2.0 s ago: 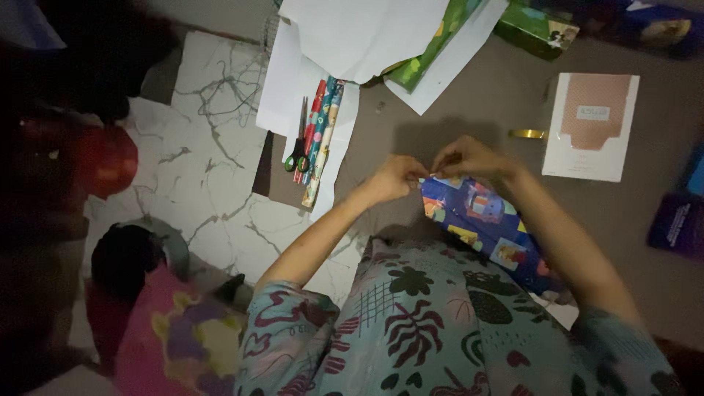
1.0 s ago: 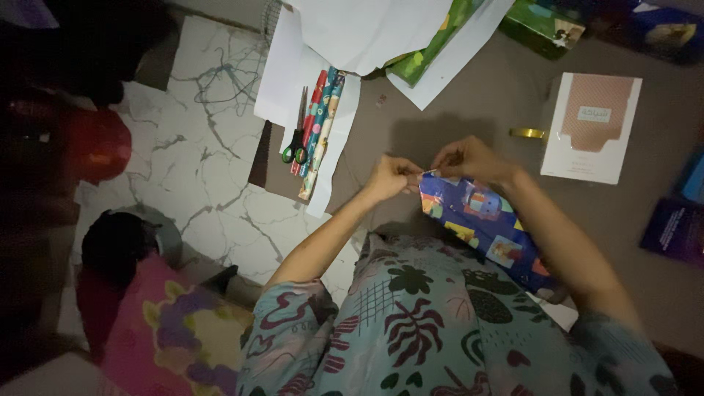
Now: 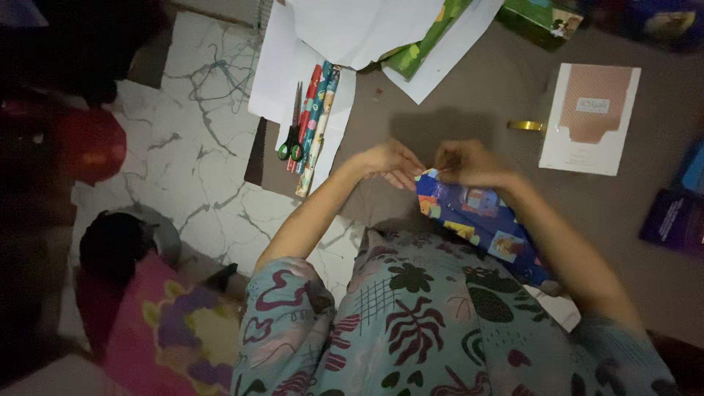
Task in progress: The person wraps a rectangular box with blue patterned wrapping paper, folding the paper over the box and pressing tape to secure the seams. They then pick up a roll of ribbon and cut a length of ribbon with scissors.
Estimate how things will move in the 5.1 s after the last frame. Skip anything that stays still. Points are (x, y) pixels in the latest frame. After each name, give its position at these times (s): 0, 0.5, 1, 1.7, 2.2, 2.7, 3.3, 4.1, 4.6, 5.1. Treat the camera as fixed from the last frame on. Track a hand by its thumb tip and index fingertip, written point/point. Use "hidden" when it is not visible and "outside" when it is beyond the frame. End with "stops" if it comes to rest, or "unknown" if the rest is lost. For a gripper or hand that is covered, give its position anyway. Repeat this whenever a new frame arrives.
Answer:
box wrapped in blue patterned paper: (485, 225) (495, 223) (497, 223) (498, 225) (497, 225) (486, 215) (491, 177) stops
left hand: (416, 169)/(420, 172) (419, 183)/(419, 181) (420, 185)/(423, 185) (424, 183)/(419, 190) (420, 195)/(419, 191) (426, 173)/(419, 178) (468, 84)/(450, 80) (449, 104)/(430, 104) (443, 114)/(455, 92) (440, 112)/(441, 98)
right hand: (437, 179)/(437, 169) (440, 194)/(433, 180) (438, 189)/(432, 185) (440, 194)/(438, 189) (432, 184)/(426, 184) (434, 180)/(423, 179) (465, 105)/(459, 107) (454, 108)/(452, 107) (459, 109)/(447, 106) (454, 108)/(446, 110)

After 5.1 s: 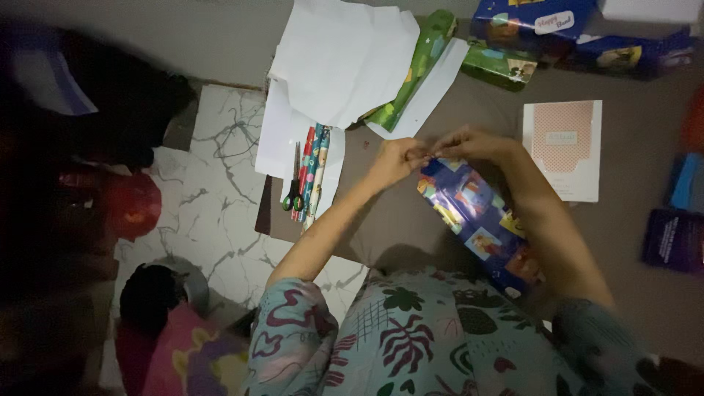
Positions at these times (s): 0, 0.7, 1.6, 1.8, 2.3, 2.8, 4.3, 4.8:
box wrapped in blue patterned paper: (482, 223) (484, 225) (481, 223) (480, 218) (482, 214) (483, 216) (461, 113) (474, 156)
left hand: (425, 162)/(425, 148) (426, 164)/(428, 161) (429, 153)/(430, 152) (429, 146)/(428, 145) (429, 145)/(426, 147) (429, 149)/(428, 150) (441, 157)/(442, 147) (441, 198)/(449, 194)
right hand: (439, 156)/(433, 157) (440, 160)/(432, 161) (439, 153)/(434, 153) (442, 146)/(438, 148) (449, 142)/(443, 141) (453, 150)/(452, 140) (479, 145)/(481, 139) (466, 189)/(483, 146)

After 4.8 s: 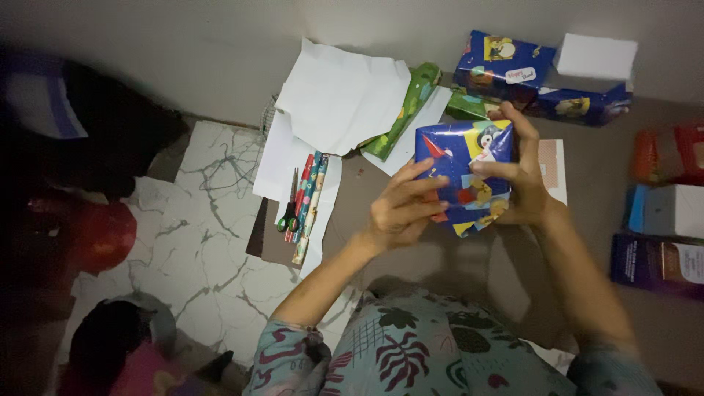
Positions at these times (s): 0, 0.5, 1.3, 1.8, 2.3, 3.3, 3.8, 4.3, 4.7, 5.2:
box wrapped in blue patterned paper: (464, 174) (462, 158) (458, 156) (455, 156) (448, 160) (425, 130) (428, 134) (439, 165) (442, 178) (452, 179)
left hand: (436, 211)/(444, 205) (435, 211)/(447, 199) (450, 185)/(441, 177) (449, 174)/(446, 160) (445, 170)/(417, 123) (402, 196)/(410, 175) (419, 208)/(423, 171) (429, 221)/(419, 170) (427, 220)/(417, 168) (428, 214)/(418, 156)
right hand: (457, 204)/(473, 164) (453, 199)/(462, 172) (452, 192)/(463, 171) (442, 201)/(461, 174) (447, 198)/(450, 181) (442, 209)/(432, 209) (451, 203)/(461, 188) (458, 208)/(467, 186) (458, 222)/(462, 200) (457, 211)/(470, 173)

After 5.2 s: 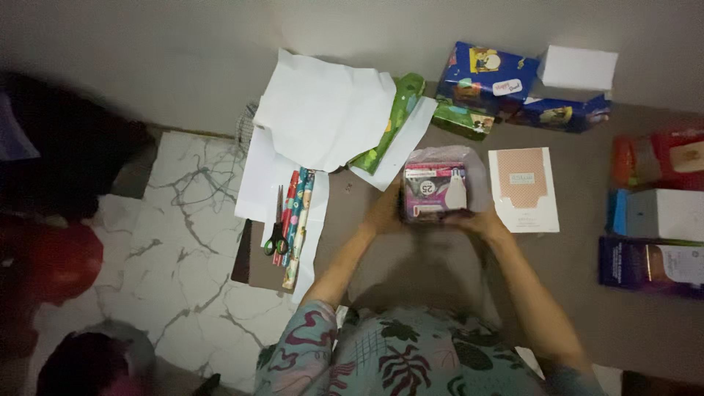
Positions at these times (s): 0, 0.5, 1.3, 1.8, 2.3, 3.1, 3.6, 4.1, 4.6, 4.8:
box wrapped in blue patterned paper: (439, 190) (444, 189) (441, 184) (444, 186) (441, 186) (440, 173) (432, 179) (439, 179) (439, 176) (440, 173)
left hand: (417, 226)/(404, 168) (439, 215)/(399, 166) (427, 187)/(419, 186) (418, 182)/(407, 168) (415, 181)/(404, 165) (413, 181)/(405, 167) (413, 183)/(403, 166) (419, 192)/(412, 159) (429, 195)/(421, 160) (432, 193)/(425, 164)
right hand: (445, 222)/(456, 183) (446, 206)/(454, 181) (452, 195)/(450, 194) (457, 186)/(455, 200) (468, 179)/(460, 196) (439, 194)/(446, 183) (454, 186)/(451, 186) (457, 186)/(451, 192) (460, 179)/(474, 154) (457, 173)/(463, 150)

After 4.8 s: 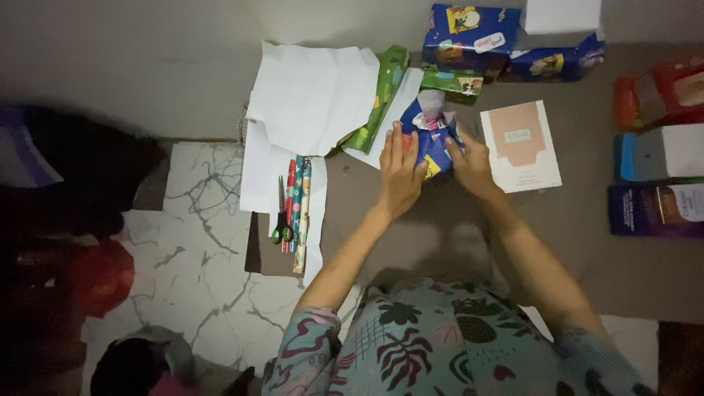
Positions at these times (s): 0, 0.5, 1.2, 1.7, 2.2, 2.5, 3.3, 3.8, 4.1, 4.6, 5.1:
left hand: (425, 162)/(415, 134) (432, 162)/(400, 117) (400, 161)/(421, 147) (411, 152)/(415, 144) (412, 159)/(416, 133) (415, 154)/(418, 131) (417, 182)/(406, 142) (406, 156)/(402, 135) (397, 151)/(390, 141) (404, 126)/(393, 128) (405, 100)/(398, 99)
right hand: (447, 138)/(451, 115) (446, 131)/(447, 124) (426, 128)/(421, 105) (425, 126)/(422, 100) (430, 145)/(443, 94) (423, 167)/(456, 95) (429, 156)/(462, 104) (429, 157)/(459, 103) (429, 157)/(462, 104) (429, 159)/(455, 105) (427, 158)/(454, 105)

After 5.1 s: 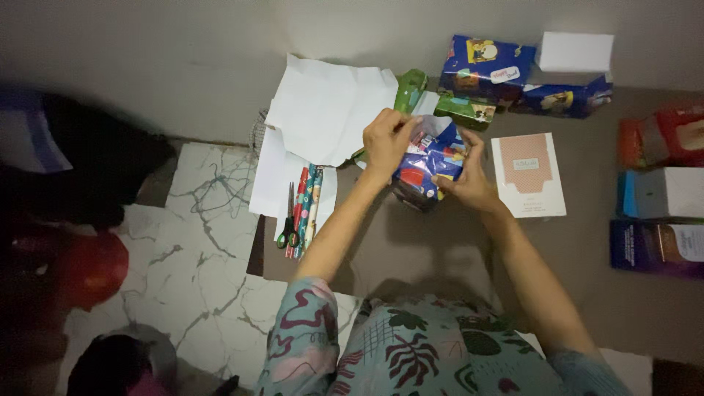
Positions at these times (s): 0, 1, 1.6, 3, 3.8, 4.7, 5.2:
left hand: (416, 122)/(409, 120) (423, 149)/(434, 112) (429, 160)/(433, 157) (412, 198)/(421, 174) (417, 135)/(393, 150) (412, 135)/(405, 135) (403, 147)/(396, 140)
right hand: (432, 178)/(461, 131) (435, 178)/(452, 146) (431, 182)/(443, 149) (434, 180)/(432, 155) (433, 180)/(425, 159) stops

